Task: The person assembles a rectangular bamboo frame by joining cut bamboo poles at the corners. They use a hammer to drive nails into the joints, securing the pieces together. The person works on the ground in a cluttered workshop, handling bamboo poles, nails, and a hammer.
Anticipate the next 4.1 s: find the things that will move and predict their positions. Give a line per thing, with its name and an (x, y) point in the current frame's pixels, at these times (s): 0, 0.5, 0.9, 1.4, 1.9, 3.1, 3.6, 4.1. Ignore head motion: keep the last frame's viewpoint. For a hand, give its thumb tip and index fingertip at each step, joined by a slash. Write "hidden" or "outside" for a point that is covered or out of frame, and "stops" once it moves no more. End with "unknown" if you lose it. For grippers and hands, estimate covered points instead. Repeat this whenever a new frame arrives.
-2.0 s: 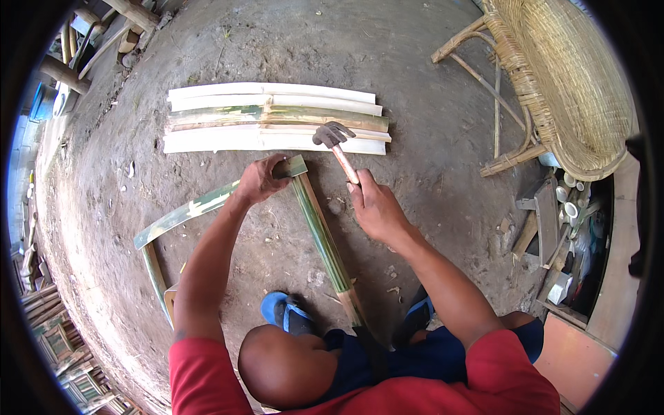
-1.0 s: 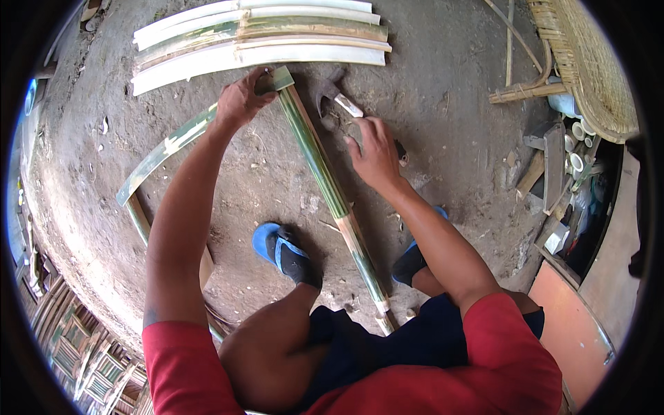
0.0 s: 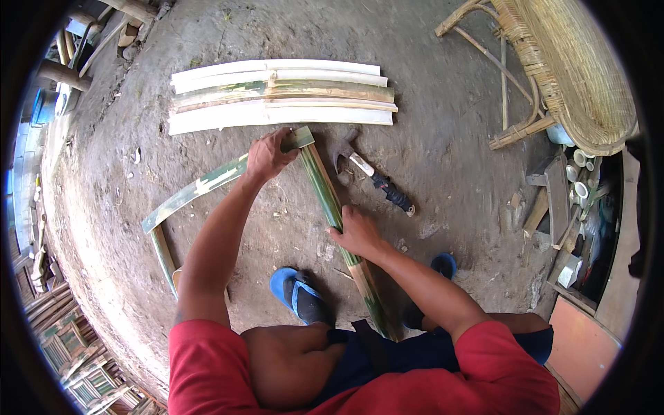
claw hammer: (368, 170) (368, 170) (368, 170) (366, 164) (319, 138) (314, 128) (328, 140) (322, 123)
green bamboo pole with tan band: (343, 237) (344, 232) (340, 231) (330, 229) stops
right hand: (331, 229)/(347, 213) (331, 232)/(346, 213) (331, 232)/(347, 215) (373, 179)/(379, 169) (332, 156)/(339, 152) (325, 154)/(334, 145) (328, 149)/(336, 139) (323, 151)/(334, 141)

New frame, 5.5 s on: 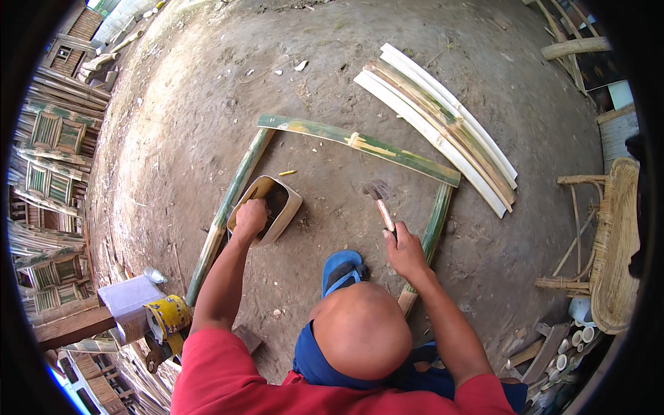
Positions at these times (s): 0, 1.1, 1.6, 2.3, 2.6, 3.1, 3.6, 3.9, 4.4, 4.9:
claw hammer: (386, 215) (481, 206) (497, 213) (473, 222) (503, 198) (484, 207) (478, 191) (473, 192) (466, 209) (474, 208)
small metal nail: hidden (436, 174) (437, 173) (447, 166) (447, 170) (446, 173) (447, 177) hidden hidden hidden
left hand: (266, 211)/(262, 211) (436, 176)/(437, 168) (436, 178)/(435, 170) (449, 166)/(449, 167) (448, 173)/(448, 170) (446, 176)/(446, 173) (439, 180)/(450, 161) stops
right hand: (386, 233)/(394, 232) (473, 227)/(477, 228) (472, 223)/(486, 210) (466, 233)/(469, 237) (489, 223)/(492, 222) (472, 208)/(479, 211) (469, 211)/(477, 209) (466, 215)/(472, 216) (461, 216)/(467, 219) (466, 214)/(471, 214)

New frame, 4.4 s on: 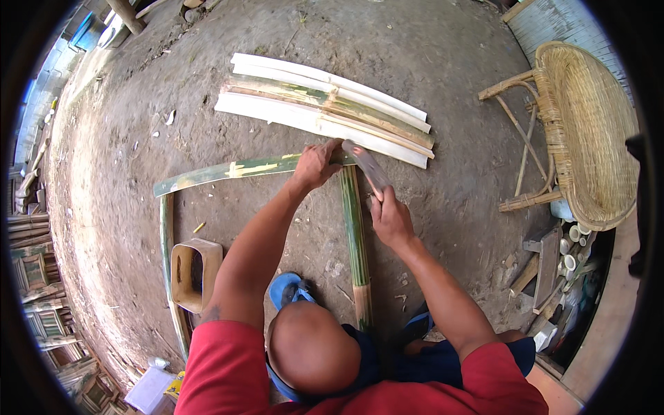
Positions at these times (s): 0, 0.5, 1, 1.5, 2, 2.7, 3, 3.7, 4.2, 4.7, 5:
claw hammer: (375, 184) (381, 180) (368, 183) (247, 220) (176, 195) (201, 210) stops
flat green bamboo slat: (254, 167) (254, 167) (246, 165) (246, 165) (246, 165) (185, 175) (192, 168) (188, 165) (189, 169) (247, 163) (238, 165)
green bamboo pole with pale patches: (168, 272) (168, 272) (168, 272) (168, 272) (168, 272) (184, 296) (186, 291) (199, 259) (198, 261) (177, 265) (180, 262)
left hand: (339, 170)/(340, 145) (341, 168)/(340, 142) (312, 179)/(306, 149) (210, 268)/(208, 265) (193, 264)/(191, 261) (184, 273)/(180, 273) (187, 274)/(182, 271) (198, 267)/(193, 266) (192, 268)/(187, 269) (155, 213)/(156, 208) (165, 179)/(164, 176)
right hand: (372, 194)/(381, 193) (374, 190)/(382, 186) (364, 200)/(371, 191) (251, 229)/(255, 224) (186, 206)/(190, 194) (185, 192)/(173, 177) (185, 183)/(176, 165) (180, 179)/(175, 163) (180, 181)/(174, 165) (179, 183)/(174, 161) (173, 175)/(170, 160)

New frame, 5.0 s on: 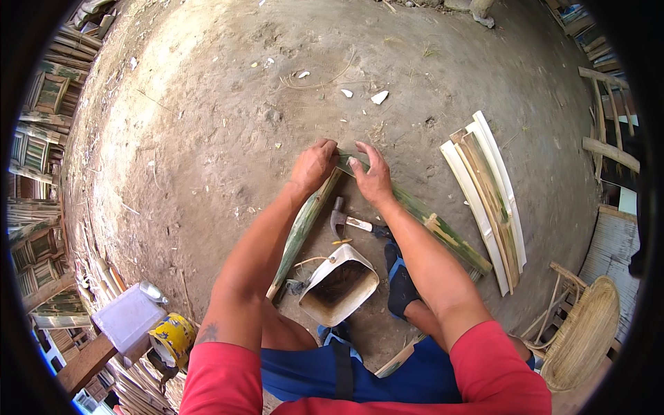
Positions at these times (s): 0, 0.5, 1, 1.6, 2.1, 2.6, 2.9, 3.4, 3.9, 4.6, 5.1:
claw hammer: (362, 225) (367, 222) (379, 189) (381, 188) (382, 190) (382, 193) (382, 194) (362, 177) (386, 180) (373, 184) (380, 184)
small metal nail: hidden hidden hidden hidden hidden (339, 192) (332, 158) (333, 158) (334, 160) (333, 153) (342, 150)
left hand: (335, 157)/(335, 151) (329, 161)/(329, 157) (328, 157)/(329, 156) (346, 278)/(344, 273) (343, 273)/(339, 274) (333, 202)/(334, 193) (330, 158)/(328, 155) (328, 162)/(325, 159) (331, 162)/(327, 159) (329, 160)/(328, 160) (339, 152)/(340, 147)
right hand: (353, 165)/(359, 146) (372, 227)/(372, 215) (379, 204)/(386, 198) (381, 202)/(389, 197) (380, 203)/(390, 197) (379, 207)/(389, 201) (379, 208)/(389, 204) (363, 197)/(370, 184) (368, 195)/(377, 176) (370, 203)/(379, 202) (377, 203)/(384, 199)

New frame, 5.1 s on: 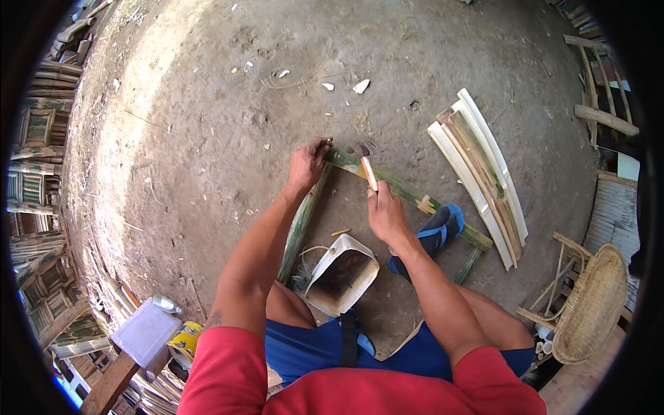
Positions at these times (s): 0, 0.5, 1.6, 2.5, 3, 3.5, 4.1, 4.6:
claw hammer: (369, 173) (356, 152) (380, 176) (354, 153) (391, 157) (367, 154) (364, 153) (360, 156)
left hand: (327, 146)/(328, 140) (328, 149)/(329, 141) (320, 164)/(330, 138) stops
right hand: (369, 192)/(376, 188) (360, 177)/(367, 170) (379, 193)/(384, 192) (361, 181)/(369, 173) (367, 182)/(376, 173) (365, 183)/(375, 177) (359, 179)/(368, 171) (356, 182)/(366, 179)

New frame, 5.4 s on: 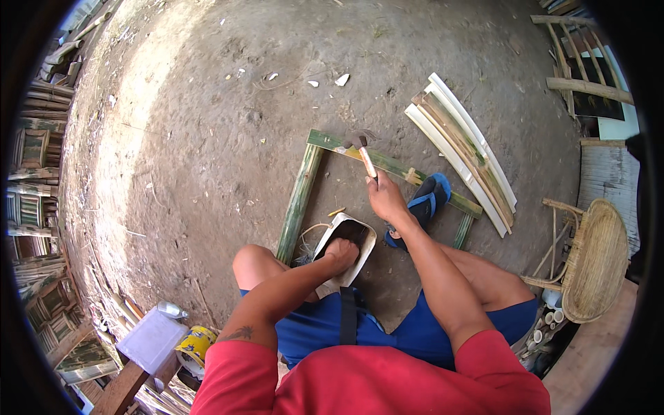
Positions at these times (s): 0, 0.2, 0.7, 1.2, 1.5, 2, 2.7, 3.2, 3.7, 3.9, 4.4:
claw hammer: (368, 164) (371, 162) (362, 166) (353, 147) (340, 146) (356, 161) (351, 141) (346, 144) (342, 149) (375, 186) (348, 146)
green bamboo pole with pale patches: (290, 226) (290, 226) (290, 226) (290, 226) (290, 226) (290, 226) (290, 226) (290, 226) (317, 162) stops
left hand: (350, 254)/(347, 253) (355, 249)/(354, 245) (305, 144)/(304, 139) (311, 148)/(307, 147) (310, 149)/(307, 148) (313, 148)/(308, 146) (314, 143)/(313, 138) (318, 148)/(315, 141) (323, 165)/(304, 144) stops
right hand: (369, 178)/(375, 179) (371, 177)/(378, 180) (362, 180)/(369, 184) (353, 168)/(359, 159) (346, 165)/(353, 160) (358, 176)/(366, 172) (356, 162)/(361, 159) (346, 166)/(355, 158) (351, 170)/(357, 159) (344, 170)/(349, 156) (346, 167)/(355, 159)

